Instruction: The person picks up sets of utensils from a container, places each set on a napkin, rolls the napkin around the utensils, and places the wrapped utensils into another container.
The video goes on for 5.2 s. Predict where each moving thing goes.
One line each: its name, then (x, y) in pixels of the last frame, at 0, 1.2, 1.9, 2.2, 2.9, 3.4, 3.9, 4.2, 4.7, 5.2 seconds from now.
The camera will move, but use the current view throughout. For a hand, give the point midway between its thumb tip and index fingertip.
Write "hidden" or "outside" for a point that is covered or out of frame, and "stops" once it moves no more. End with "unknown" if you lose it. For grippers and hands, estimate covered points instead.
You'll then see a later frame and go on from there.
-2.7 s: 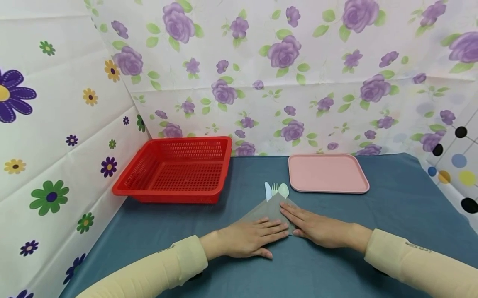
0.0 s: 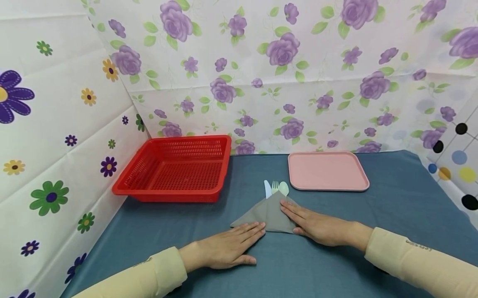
left hand: (258, 242) (243, 238) (273, 214) (273, 213) (279, 215) (279, 215) (279, 215) (281, 217) stops

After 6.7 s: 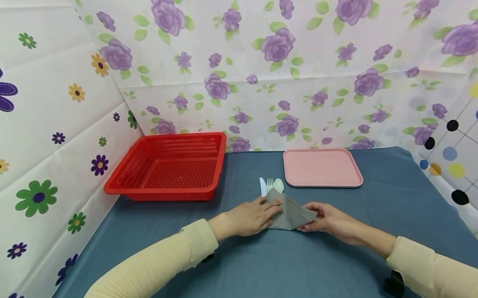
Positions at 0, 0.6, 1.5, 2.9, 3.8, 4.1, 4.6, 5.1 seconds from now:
gray napkin: (283, 212) (283, 212) (274, 211) stops
left hand: (274, 213) (274, 213) (268, 207) (262, 223) (257, 224) stops
right hand: (296, 216) (292, 217) (282, 219) (276, 215) (270, 210) (269, 212) stops

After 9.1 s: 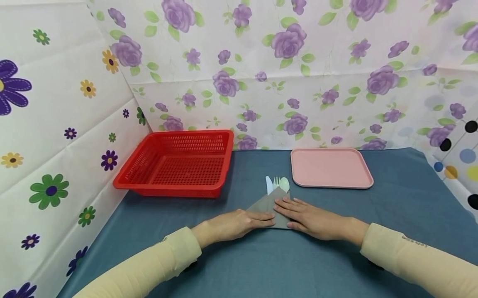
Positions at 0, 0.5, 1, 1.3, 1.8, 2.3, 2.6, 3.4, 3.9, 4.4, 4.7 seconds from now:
left hand: (263, 224) (269, 222) (268, 221) (269, 221) (269, 221) (269, 221) (269, 221) (266, 223) (262, 232) (252, 229) unknown
right hand: (277, 214) (278, 213) (288, 208) (287, 211) (292, 229) (294, 235) (285, 215) (274, 209) (274, 209) (274, 209) (272, 212)

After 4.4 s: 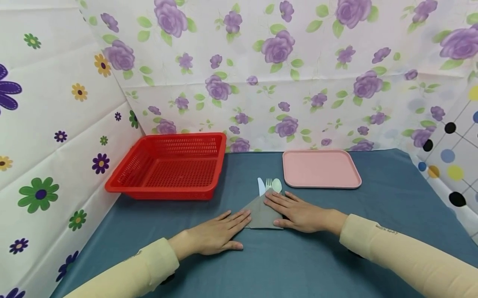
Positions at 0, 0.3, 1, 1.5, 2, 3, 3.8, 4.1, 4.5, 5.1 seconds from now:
gray napkin: (264, 212) (263, 212) (262, 211) (261, 211) (262, 211) (268, 210) (271, 211) stops

